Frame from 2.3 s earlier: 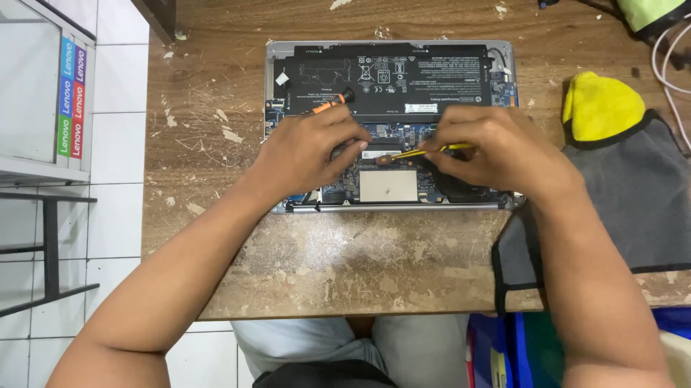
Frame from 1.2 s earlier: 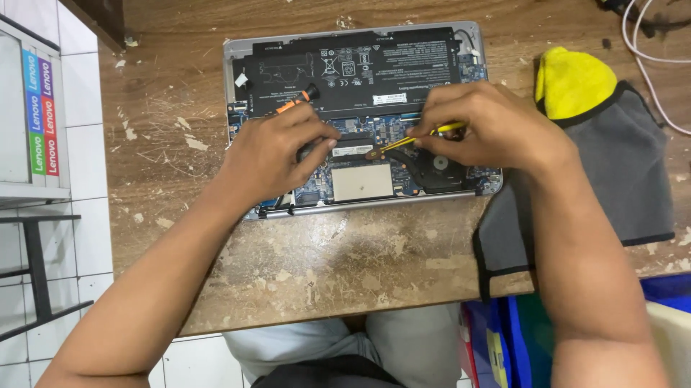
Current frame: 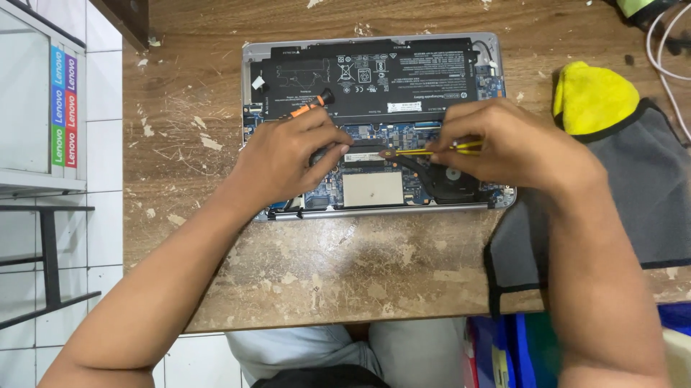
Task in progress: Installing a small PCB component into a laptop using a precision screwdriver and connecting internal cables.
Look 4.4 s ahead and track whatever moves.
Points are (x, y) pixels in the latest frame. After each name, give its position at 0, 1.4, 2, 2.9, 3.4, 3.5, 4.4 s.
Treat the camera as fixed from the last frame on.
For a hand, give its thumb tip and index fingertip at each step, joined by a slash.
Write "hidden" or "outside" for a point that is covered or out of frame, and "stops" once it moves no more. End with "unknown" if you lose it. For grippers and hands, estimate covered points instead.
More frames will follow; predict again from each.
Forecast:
open silver laptop: (376, 126) (376, 126) (376, 126) (376, 126) (376, 126) (376, 126) (356, 119)
orange and black precision screwdriver: (299, 112) (280, 95) (294, 92) (335, 133) (339, 140) (340, 143) (351, 152)
small yellow brush: (435, 151) (419, 145) (421, 143) (427, 150) (433, 155) (428, 152) (432, 146)
left hand: (345, 148)/(348, 143) (321, 125)/(326, 127) (303, 90)/(291, 87) (346, 145)/(350, 119) (351, 152)/(357, 123) (356, 158)/(358, 128) (377, 204)/(355, 146)
right hand: (439, 159)/(437, 157) (422, 153)/(415, 149) (424, 155)/(415, 146) (430, 160)/(428, 157) (435, 165)/(436, 163) (432, 159)/(436, 160) (435, 154)/(433, 151)

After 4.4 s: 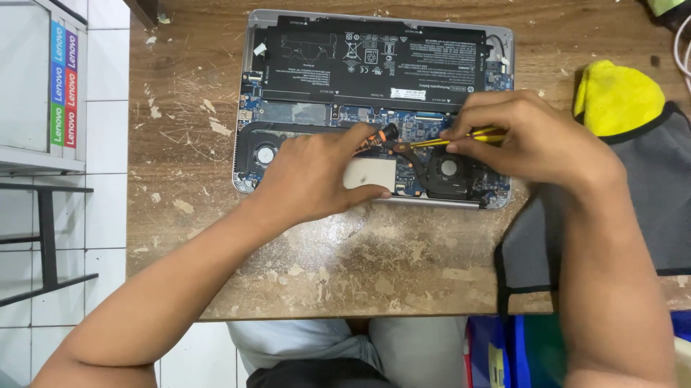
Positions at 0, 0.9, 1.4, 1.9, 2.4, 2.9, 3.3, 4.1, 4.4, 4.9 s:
orange and black precision screwdriver: (365, 143) (353, 139) stops
small yellow brush: (449, 141) (443, 140) (466, 157) (464, 160) (488, 166) (476, 165) (480, 162) (493, 162) (492, 165) (486, 178)
left hand: (388, 198)/(369, 137) (375, 190)/(359, 130) stops
right hand: (452, 150)/(450, 146) (447, 148)/(445, 144) (470, 171)/(466, 167) (466, 168)/(469, 168) (492, 176)/(491, 177) (480, 173)/(478, 172) (485, 169)/(480, 166) (498, 173)/(499, 171) (498, 173)/(499, 174) (495, 186)/(491, 185)

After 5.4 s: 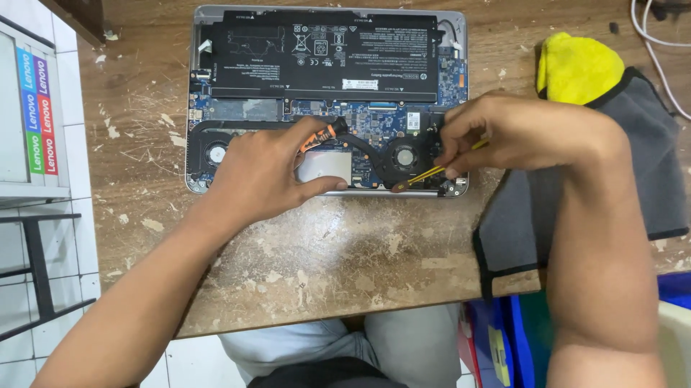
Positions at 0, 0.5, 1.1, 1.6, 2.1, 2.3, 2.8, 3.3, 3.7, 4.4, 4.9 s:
open silver laptop: (328, 101) (329, 102) (318, 100) (286, 100) (288, 100) (287, 100) (282, 98) stops
orange and black precision screwdriver: (313, 141) (312, 140) (314, 140) (306, 129) (307, 129) (307, 129) (299, 119) (344, 132) (352, 157) (361, 149) (377, 132)
small yellow brush: (442, 167) (429, 163) (428, 170) (393, 162) (375, 167) (395, 165) (396, 104) (411, 96) (435, 110) (430, 131) (430, 131)
left hand: (341, 187)/(325, 129) (342, 188)/(325, 129) (337, 178)/(322, 126) (329, 155)/(305, 120) (323, 149)/(308, 118) (318, 147)/(306, 121) (283, 144)/(301, 103) (320, 142)/(338, 128) (342, 163)/(349, 146) (343, 165)/(344, 140) (349, 173)/(344, 131)
right hand: (450, 174)/(455, 175) (436, 171)/(435, 169) (439, 183)/(445, 178) (412, 171)/(407, 164) (392, 174)/(390, 172) (415, 175)/(404, 168) (407, 111)/(421, 106) (425, 104)/(437, 99) (441, 115)/(436, 76) (374, 173)/(370, 143) (382, 138)/(389, 116)

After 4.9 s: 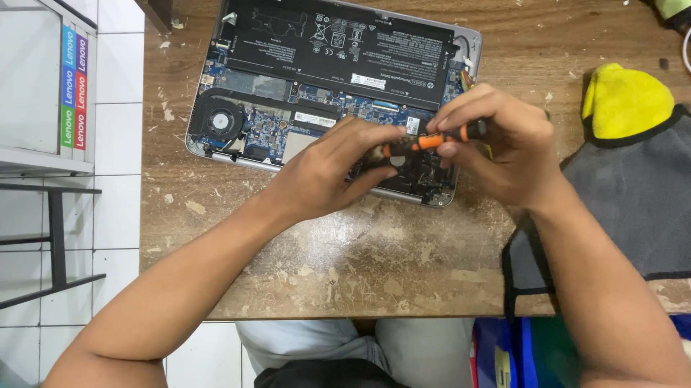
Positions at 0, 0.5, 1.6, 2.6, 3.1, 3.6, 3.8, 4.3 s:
open silver laptop: (337, 97) (339, 97) (325, 120) (325, 120) (324, 119) (328, 119) (336, 103) (336, 103)
orange and black precision screwdriver: (430, 141) (471, 111) (452, 134) (423, 152) (416, 157) (408, 156) (408, 155) (424, 136)
left hand: (392, 177)/(399, 137) (397, 195)/(397, 139) (401, 217)/(412, 197) (412, 224)/(415, 194) (413, 216)/(409, 199) (412, 208)/(410, 200) (391, 182)/(362, 208) (405, 125)/(415, 80)
right hand: (435, 147)/(445, 127) (485, 99)/(519, 81) (450, 128)/(480, 91) (417, 162)/(439, 125) (400, 178)/(409, 127) (393, 172)/(403, 133) (405, 174)/(402, 133) (407, 162)/(432, 100)

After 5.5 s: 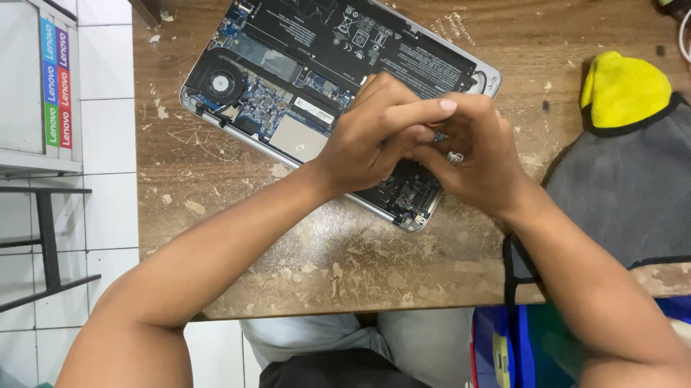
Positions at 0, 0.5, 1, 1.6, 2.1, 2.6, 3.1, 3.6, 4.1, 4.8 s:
orange and black precision screwdriver: hidden hidden hidden hidden hidden hidden hidden (430, 125) (424, 132) (415, 122)
left hand: (426, 134)/(443, 110) (431, 136)/(452, 119) (436, 140)/(446, 120) (429, 129)/(441, 118) (430, 137)/(441, 123) (428, 139)/(441, 125) (432, 135)/(446, 119) (432, 130)/(448, 109) (430, 142)/(444, 113) (436, 137)/(424, 103)
right hand: (413, 143)/(439, 108) (410, 136)/(416, 124) (416, 152)/(410, 136) (412, 156)/(407, 139) (421, 149)/(414, 144) (418, 158)/(406, 137) (419, 164)/(403, 143) (420, 156)/(396, 141) (419, 154)/(393, 139) (403, 159)/(418, 138)

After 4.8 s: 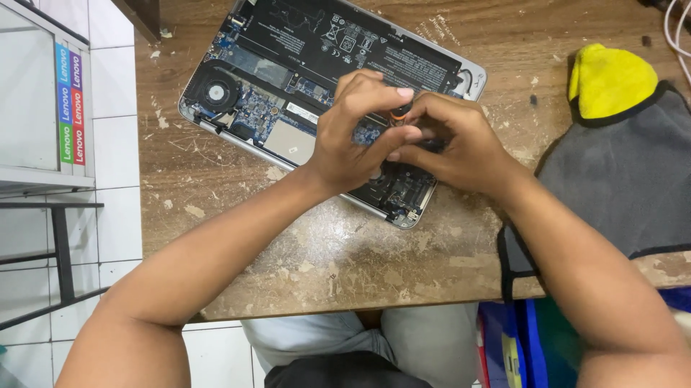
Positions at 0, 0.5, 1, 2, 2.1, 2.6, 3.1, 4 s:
left hand: (418, 132)/(403, 99) (414, 132)/(405, 102) (416, 131)/(409, 103) (418, 131)/(408, 107) (421, 143)/(405, 107) (415, 141)/(407, 105) (402, 135)/(413, 107) (415, 141)/(408, 104)
right hand: (390, 156)/(403, 135) (387, 156)/(408, 138) (394, 145)/(409, 134) (387, 147)/(406, 139) (400, 146)/(395, 139) (397, 145)/(391, 138) (398, 148)/(392, 138) (394, 146)/(382, 130)

